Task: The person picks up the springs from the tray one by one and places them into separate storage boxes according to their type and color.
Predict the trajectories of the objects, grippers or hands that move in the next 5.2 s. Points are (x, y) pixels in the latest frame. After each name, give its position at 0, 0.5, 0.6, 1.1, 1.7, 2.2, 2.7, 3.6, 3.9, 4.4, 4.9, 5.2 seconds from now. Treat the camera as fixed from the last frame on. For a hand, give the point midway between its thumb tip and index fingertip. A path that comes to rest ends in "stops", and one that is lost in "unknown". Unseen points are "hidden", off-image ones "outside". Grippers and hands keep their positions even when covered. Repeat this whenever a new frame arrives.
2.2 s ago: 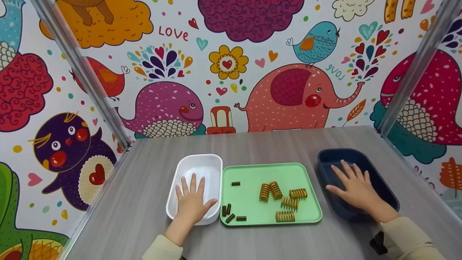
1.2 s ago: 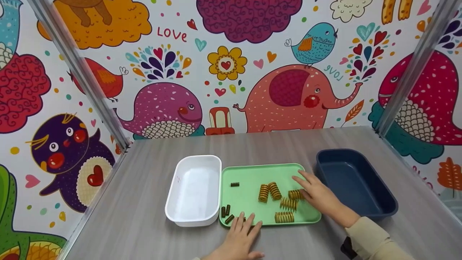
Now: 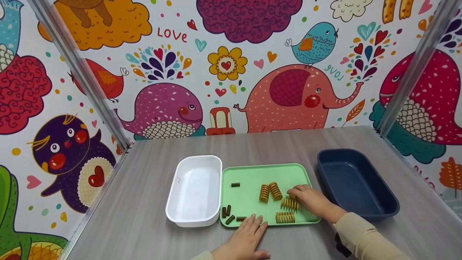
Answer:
large gold spring: (294, 194) (296, 191) (296, 188) (317, 165) (342, 170) (356, 186) (359, 189) (364, 191) stops
large gold spring: (289, 204) (289, 204) (289, 204) (289, 204) (289, 204) (289, 204) (289, 204) (289, 204) (289, 204) (289, 196) stops
left hand: (269, 240) (269, 240) (269, 240) (268, 240) (261, 238) (245, 229) (246, 233) (257, 244) stops
right hand: (291, 199) (293, 193) (295, 190) (316, 170) (340, 175) (356, 191) (361, 194) (343, 172) (319, 170) (290, 196) (285, 197) (288, 193)

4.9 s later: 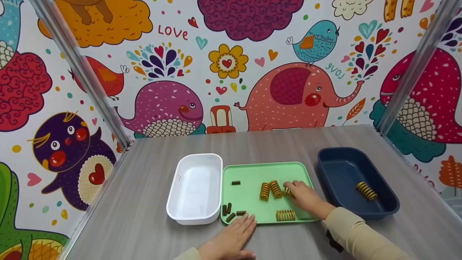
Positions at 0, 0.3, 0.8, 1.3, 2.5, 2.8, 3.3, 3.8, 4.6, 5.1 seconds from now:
large gold spring: (289, 191) (291, 190) (317, 167) (351, 167) (346, 185) (346, 185) hidden hidden (338, 193) (338, 193)
small dark brown spring: (241, 213) (241, 213) (241, 213) (242, 211) (240, 186) stops
right hand: (286, 195) (289, 192) (313, 170) (348, 171) (346, 190) (347, 190) (344, 181) (302, 185) (276, 220) (277, 220)

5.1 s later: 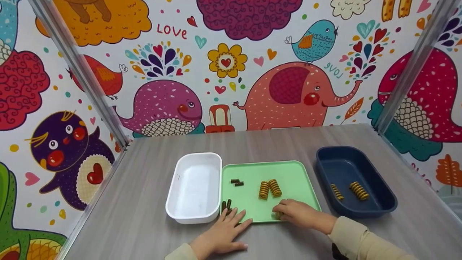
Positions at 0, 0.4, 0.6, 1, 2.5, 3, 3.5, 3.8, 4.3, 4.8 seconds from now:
large gold spring: (280, 214) (286, 206) (292, 197) (304, 184) (340, 177) (346, 188) (345, 191) stops
right hand: (276, 218) (281, 210) (287, 201) (297, 189) (339, 183) (345, 189) (342, 180) (331, 173) (299, 172) (274, 183)

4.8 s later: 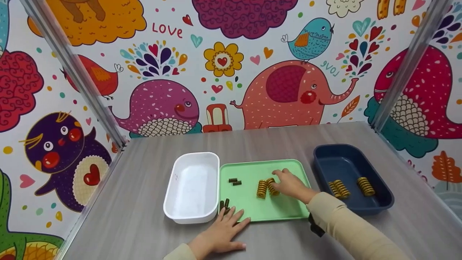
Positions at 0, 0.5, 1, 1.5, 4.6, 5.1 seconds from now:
large gold spring: (272, 186) (275, 183) (281, 179) (292, 167) (345, 179) (345, 179)
right hand: (271, 182) (274, 186) (280, 183) (291, 171) unknown

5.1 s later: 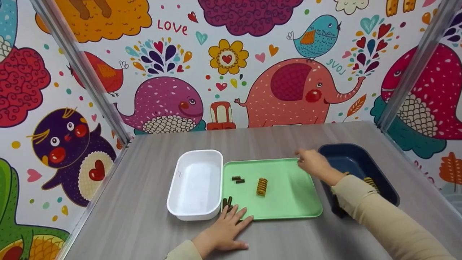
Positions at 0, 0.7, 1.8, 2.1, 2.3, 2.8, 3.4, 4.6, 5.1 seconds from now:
large gold spring: (262, 187) (261, 187) (274, 188) (275, 186) (275, 186) (278, 181) (293, 163) (352, 159) (360, 176)
right hand: (297, 163) (261, 185) (271, 189) (272, 190) (273, 190) (276, 186) (291, 169) (350, 166) unknown

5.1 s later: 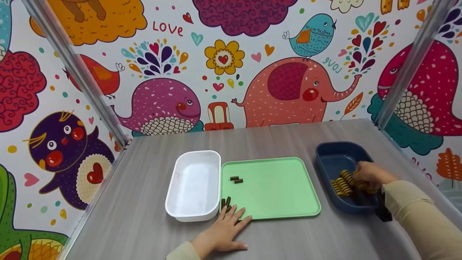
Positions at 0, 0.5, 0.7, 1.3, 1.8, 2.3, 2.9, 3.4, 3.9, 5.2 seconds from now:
large gold spring: (357, 174) (365, 191) (365, 193) (362, 194) stops

